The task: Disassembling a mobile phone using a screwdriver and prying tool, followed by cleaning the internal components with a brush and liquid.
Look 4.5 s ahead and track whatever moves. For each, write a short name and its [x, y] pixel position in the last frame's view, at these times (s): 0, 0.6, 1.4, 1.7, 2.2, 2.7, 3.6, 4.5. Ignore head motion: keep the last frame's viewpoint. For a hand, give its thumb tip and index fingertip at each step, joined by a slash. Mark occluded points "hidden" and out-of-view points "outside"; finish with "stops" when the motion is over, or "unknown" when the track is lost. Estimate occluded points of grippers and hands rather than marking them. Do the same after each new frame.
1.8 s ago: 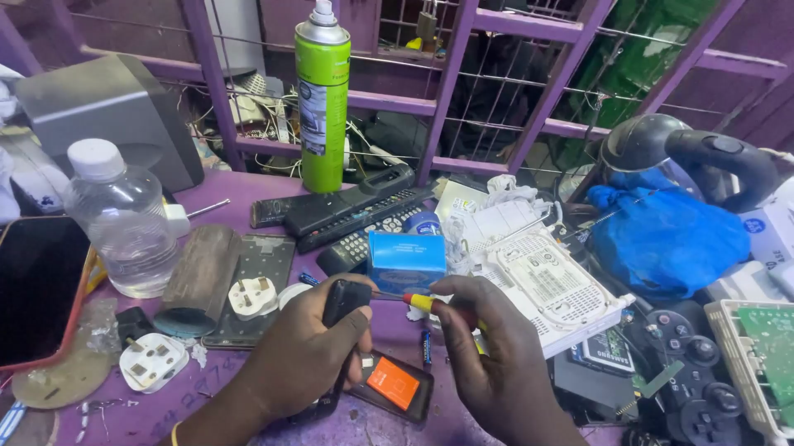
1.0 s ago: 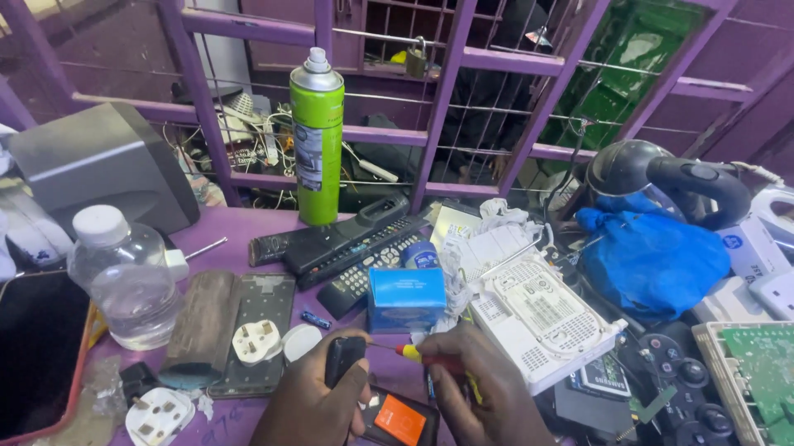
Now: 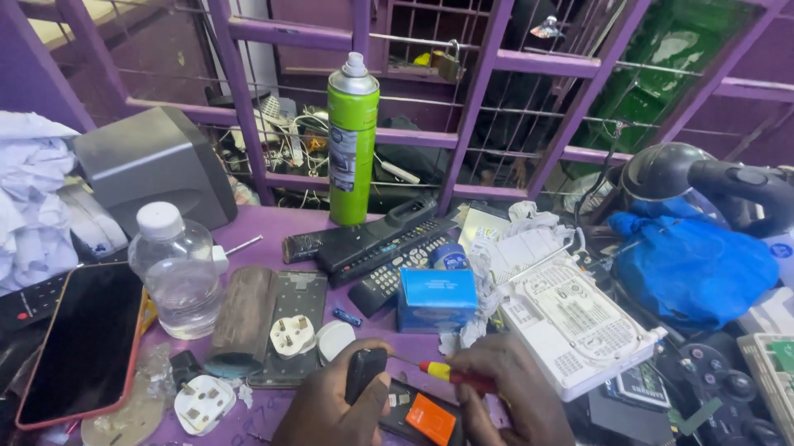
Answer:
black keypad phone body: [363, 378] [361, 379] [362, 388] [364, 392] [364, 390] [358, 386] [378, 387] [392, 393]
left hand: [384, 374]/[391, 351] [381, 378]/[392, 357] [381, 389]/[391, 375] [385, 394]/[392, 387] [383, 394]/[391, 373] [379, 389]/[385, 373] [390, 403]/[391, 363] [387, 416]/[403, 375]

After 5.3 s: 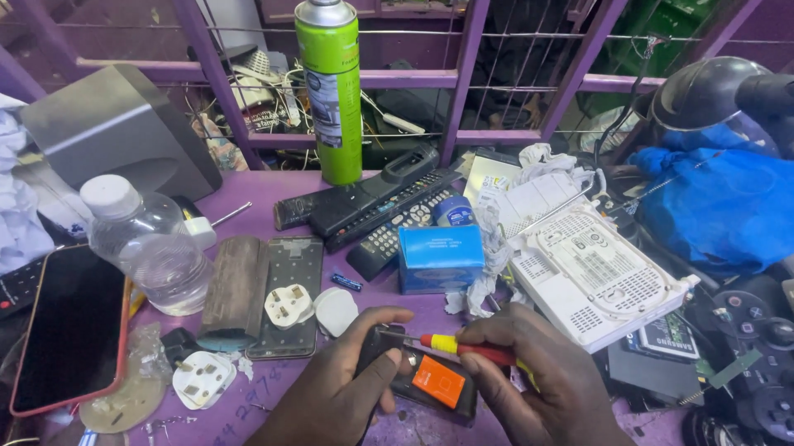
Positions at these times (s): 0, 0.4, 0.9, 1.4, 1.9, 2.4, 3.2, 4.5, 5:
left hand: [396, 350]/[414, 318] [396, 359]/[414, 329] [385, 349]/[395, 320] [385, 354]/[396, 328] [385, 356]/[396, 331] [384, 358]/[398, 333] [384, 358]/[396, 338] stops
right hand: [466, 360]/[462, 339] [462, 365]/[454, 346] [476, 365]/[444, 330] [461, 368]/[443, 342] [480, 345]/[448, 337] [464, 356]/[447, 318] [463, 348]/[454, 329] [459, 351]/[453, 338] [453, 357]/[439, 333]

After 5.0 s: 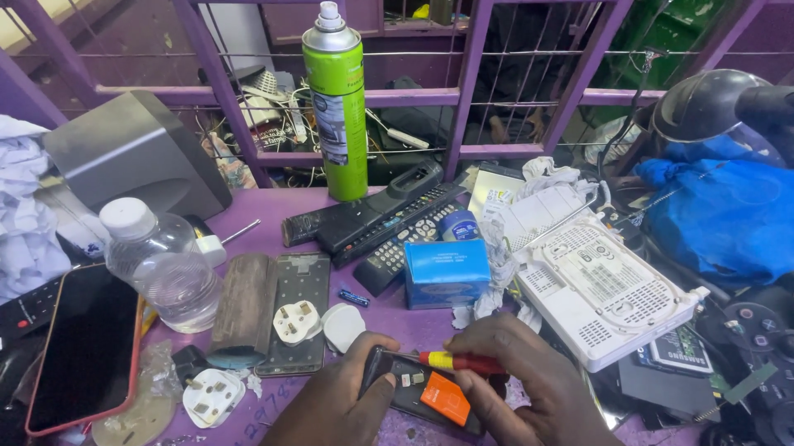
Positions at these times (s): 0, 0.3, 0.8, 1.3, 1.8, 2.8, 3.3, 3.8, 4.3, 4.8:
red and yellow screwdriver: [455, 362] [453, 358] [455, 356] [459, 358] [459, 355] [451, 367] [458, 365] [507, 413] [469, 428] [467, 424]
black keypad phone body: [375, 373] [374, 373] [372, 374] [373, 376] [376, 375] [377, 378] [380, 381] [382, 388] [396, 399] [398, 401]
left hand: [391, 374]/[399, 356] [392, 375]/[400, 357] [389, 375]/[398, 358] [393, 378]/[401, 360] [393, 376]/[405, 361] [391, 378]/[403, 363] [394, 382]/[406, 372] [399, 391]/[407, 370] [431, 397]/[424, 400] [417, 409]/[425, 400]
right hand: [460, 374]/[446, 349] [468, 365]/[446, 346] [468, 364]/[453, 346] [471, 367]/[462, 355] [471, 365]/[464, 349] [477, 367]/[451, 354] [481, 373]/[469, 369] [479, 368]/[488, 404] [414, 397]/[411, 387] [415, 393]/[413, 386]

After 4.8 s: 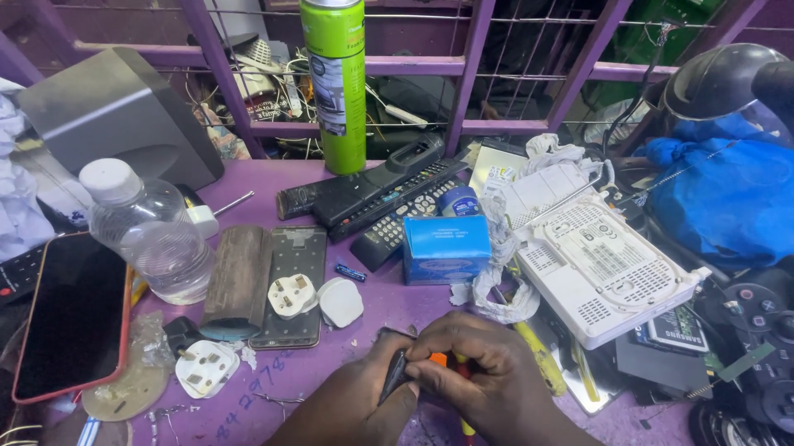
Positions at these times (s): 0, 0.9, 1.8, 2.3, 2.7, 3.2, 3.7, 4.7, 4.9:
red and yellow screwdriver: [465, 396] [452, 377] hidden hidden hidden [464, 369] [503, 396] stops
black keypad phone body: [395, 374] [394, 376] [355, 348] [352, 347] [343, 333] [363, 336] [313, 305] outside [350, 346]
phone back cover with orange battery: [433, 361] [433, 361] [435, 344] [441, 325] [421, 333] stops
left hand: [413, 382]/[420, 373] [406, 392]/[415, 368] [381, 310]/[380, 321] [339, 273]/[378, 306] [303, 272]/[377, 279] [321, 265]/[400, 285] [273, 239]/[343, 250] outside/[129, 329] [276, 269]/[375, 267]
right hand: [412, 366]/[409, 359] [412, 367]/[417, 370] [431, 377]/[439, 332] [454, 336]/[461, 311] [439, 384]/[440, 379] [438, 397]/[442, 383] [478, 332]/[457, 327] [448, 359]/[444, 348] [426, 389]/[401, 373]

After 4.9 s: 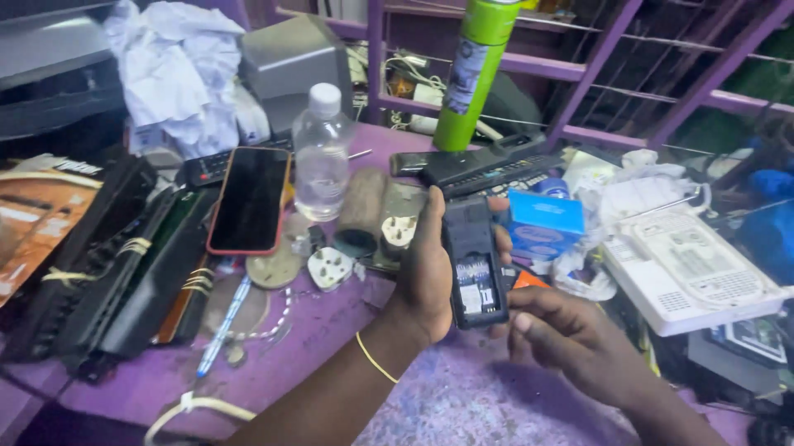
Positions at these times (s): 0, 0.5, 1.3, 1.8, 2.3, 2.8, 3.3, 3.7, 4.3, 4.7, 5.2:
black keypad phone body: [473, 263] [506, 254] [505, 255] [502, 259] [505, 256] [506, 260] [520, 276] [533, 289] [542, 297] [541, 283] [513, 267]
left hand: [431, 188]/[506, 206] [538, 265]/[465, 194] [525, 263]/[482, 187] [498, 229]/[514, 225] [524, 253]/[515, 232] [527, 256]/[517, 225] [540, 334]/[533, 269] [562, 353]/[546, 273] [544, 355]/[569, 292] [571, 309]/[543, 255] [521, 256]/[511, 236]
right hand: [517, 322]/[492, 310] [524, 308]/[524, 289] [531, 314]/[517, 275] [523, 320]/[512, 288] [524, 320]/[515, 273] [528, 325]/[515, 278] [533, 318]/[534, 282] [550, 308]/[549, 232] [573, 281]/[569, 265] [570, 289]/[559, 248] [541, 309]/[531, 257]

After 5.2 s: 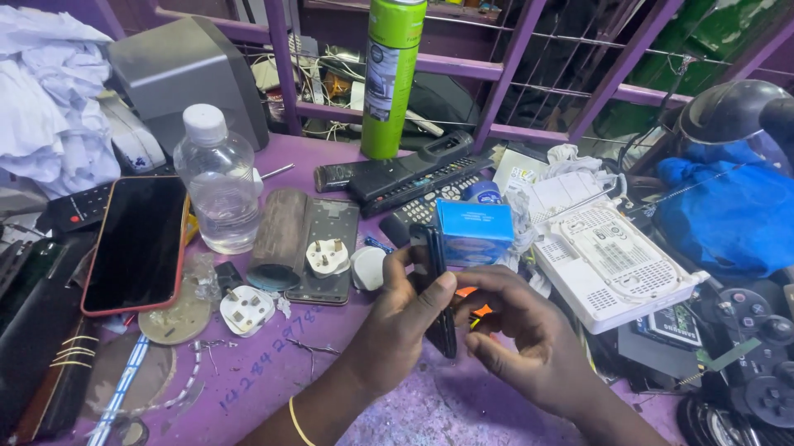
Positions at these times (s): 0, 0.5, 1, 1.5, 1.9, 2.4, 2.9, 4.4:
black keypad phone body: [435, 291] [434, 285] [436, 280] [438, 272] [449, 263] [457, 258] [473, 250] [505, 235]
phone front cover with keypad: hidden hidden [412, 281] [407, 291] [400, 285] [399, 281] [367, 250] [472, 284]
left hand: [442, 279]/[434, 253] [434, 268]/[429, 269] [429, 269]/[434, 256] [406, 269]/[439, 257] [400, 260]/[416, 251] [398, 248]/[436, 249] [359, 225]/[397, 214] [466, 279]/[459, 267]
right hand: [464, 337]/[452, 279] [466, 344]/[447, 287] [480, 337]/[454, 277] [462, 332]/[457, 266] [480, 316]/[475, 253] [487, 308]/[477, 246] [507, 297]/[497, 238] [552, 282]/[531, 227]

